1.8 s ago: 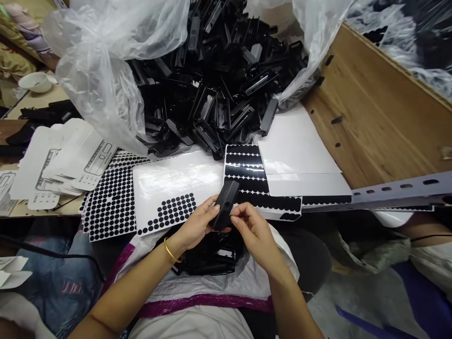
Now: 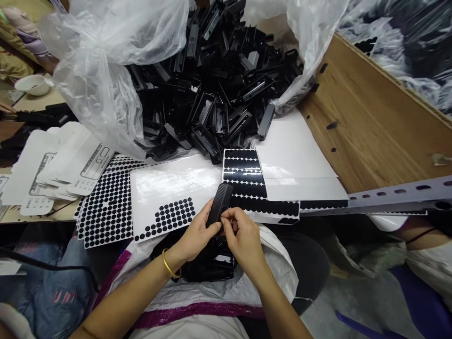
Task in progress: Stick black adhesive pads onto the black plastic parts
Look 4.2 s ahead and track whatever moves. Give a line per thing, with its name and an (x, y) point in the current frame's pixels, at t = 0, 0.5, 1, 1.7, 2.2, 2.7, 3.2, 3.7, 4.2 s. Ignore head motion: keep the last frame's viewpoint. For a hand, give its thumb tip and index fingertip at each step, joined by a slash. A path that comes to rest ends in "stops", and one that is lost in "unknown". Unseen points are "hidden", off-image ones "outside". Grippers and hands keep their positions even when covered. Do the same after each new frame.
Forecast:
black plastic part: hidden hidden hidden (189, 178) (212, 213) (211, 212) (232, 213) (229, 221) (220, 235)
left hand: (224, 222)/(224, 195) (222, 219)/(218, 195) (198, 164)/(203, 150) (194, 176)/(195, 183) (214, 208)/(216, 207) (215, 208)/(216, 211) (233, 204)/(236, 208) (233, 209)/(232, 212) (227, 221)/(229, 212)
right hand: (225, 217)/(222, 220) (233, 212)/(233, 206) (234, 214)/(233, 217) (199, 213)/(199, 218) (218, 210)/(218, 215) (219, 213)/(219, 218) (289, 222)/(285, 220) (251, 216)/(251, 222) (237, 215)/(239, 223)

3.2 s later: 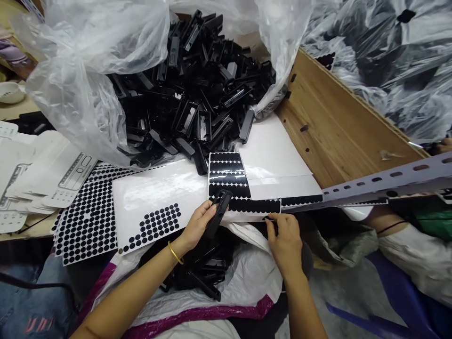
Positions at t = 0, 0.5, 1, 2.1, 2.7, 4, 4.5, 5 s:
black plastic part: (218, 214) (215, 222) (207, 237) (204, 231) hidden hidden hidden hidden
black plastic part: hidden hidden hidden hidden hidden (199, 218) (202, 221) (223, 215)
left hand: (218, 205)/(222, 209) (218, 210)/(218, 213) (213, 221)/(216, 213) (214, 223)/(212, 215) (206, 152)/(203, 152) (201, 205)/(204, 209) (204, 204)/(206, 211) (226, 199)/(225, 208)
right hand: (272, 219)/(268, 218) (235, 215)/(236, 221) (222, 215)/(225, 223) (216, 215)/(216, 219) (202, 229)/(200, 234) (207, 215)/(206, 220) (236, 216)/(237, 217) (273, 218)/(269, 217)

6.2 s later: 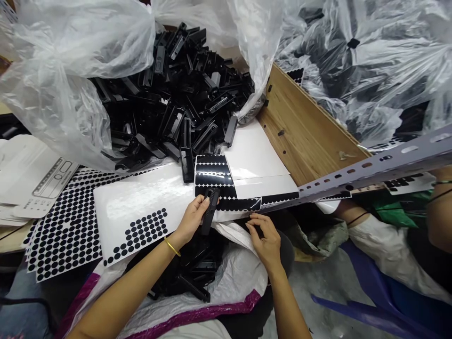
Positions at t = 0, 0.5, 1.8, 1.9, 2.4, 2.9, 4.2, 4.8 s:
black plastic part: (210, 211) (204, 216) (197, 222) (196, 222) (191, 222) (186, 220) (199, 220) (191, 240)
black adhesive pad: (249, 218) (236, 219) (211, 223) (217, 221) (208, 217) (219, 220) hidden hidden
left hand: (211, 197)/(212, 205) (204, 201)/(208, 206) (195, 207)/(201, 214) (195, 206)/(201, 212) (189, 205)/(196, 211) (185, 204)/(190, 212) (201, 203)/(202, 211) (195, 219)/(199, 220)
right hand: (250, 223)/(247, 224) (242, 221)/(242, 222) (217, 221)/(218, 224) (220, 221)/(219, 225) (213, 232)/(214, 238) (221, 236)/(217, 239) (206, 246)/(198, 245) (203, 216)/(207, 225)

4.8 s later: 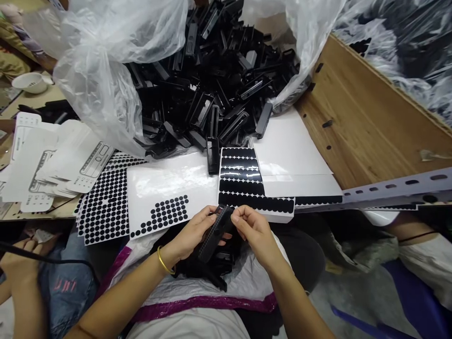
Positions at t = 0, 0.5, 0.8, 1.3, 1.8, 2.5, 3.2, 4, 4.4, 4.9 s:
black plastic part: (213, 156) (213, 156) (213, 156) (213, 156) (211, 146) (188, 180) (211, 205) (211, 202) (216, 205) (217, 207)
left hand: (221, 214)/(224, 215) (222, 214)/(223, 215) (226, 219)/(223, 216) (222, 230)/(223, 226) (216, 155)/(211, 156) (187, 175)/(187, 181) (212, 202)/(212, 205) (211, 197)/(212, 199) (218, 207)/(220, 200) (217, 209)/(220, 200)
right hand: (230, 212)/(234, 221) (229, 211)/(230, 218) (228, 211)/(227, 217) (238, 211)/(242, 205) (189, 220)/(185, 221) (189, 216)/(187, 218) (217, 205)/(218, 209) (234, 210)/(234, 214) (225, 213)/(228, 221) (220, 213)/(225, 220)

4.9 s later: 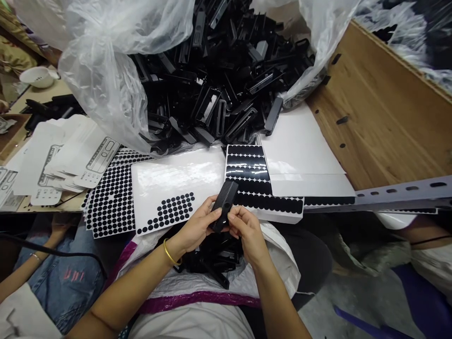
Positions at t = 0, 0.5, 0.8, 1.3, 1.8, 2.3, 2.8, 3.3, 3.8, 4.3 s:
black plastic part: (224, 205) (223, 204) (222, 203) (222, 233) hidden hidden hidden hidden hidden hidden
white sheet of round black pads: (178, 190) (178, 190) (178, 190) (178, 190) (185, 184) (190, 182) (191, 177) (195, 175) (191, 183) (183, 176)
left hand: (224, 208)/(227, 199) (226, 216)/(228, 197) (227, 221)/(228, 193) (219, 245)/(226, 210) (200, 178)/(195, 160) (194, 167)/(189, 156) (166, 157)/(160, 145) (167, 155)/(159, 142) (161, 157)/(178, 157) (146, 151)/(162, 147)
right hand: (227, 211)/(232, 219) (225, 211)/(228, 218) (225, 211)/(228, 217) (254, 206)/(255, 207) (206, 181)/(212, 168) (204, 192)/(208, 177) (210, 159)/(222, 149) (216, 148)/(227, 144) (210, 158)/(224, 149) (218, 203)/(211, 172)

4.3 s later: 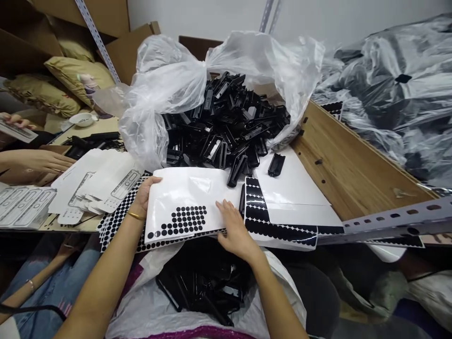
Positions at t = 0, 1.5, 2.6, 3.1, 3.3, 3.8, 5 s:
white sheet of round black pads: (191, 202) (191, 212) (198, 213) (187, 212) (181, 220) (207, 221) (206, 203)
black plastic part: hidden hidden hidden (217, 204) (215, 188) (242, 153) (242, 153)
left hand: (164, 180)/(175, 177) (217, 175)/(216, 178) (232, 178)/(228, 178) (210, 158)/(208, 167) (216, 165)/(211, 175) (231, 180)/(228, 182) (225, 188)/(226, 178)
right hand: (220, 228)/(215, 199) (211, 235)/(209, 214) (217, 230)/(212, 233) (215, 218)/(212, 209) (210, 195)/(204, 188) (229, 197)/(225, 195) (214, 215)/(226, 202)

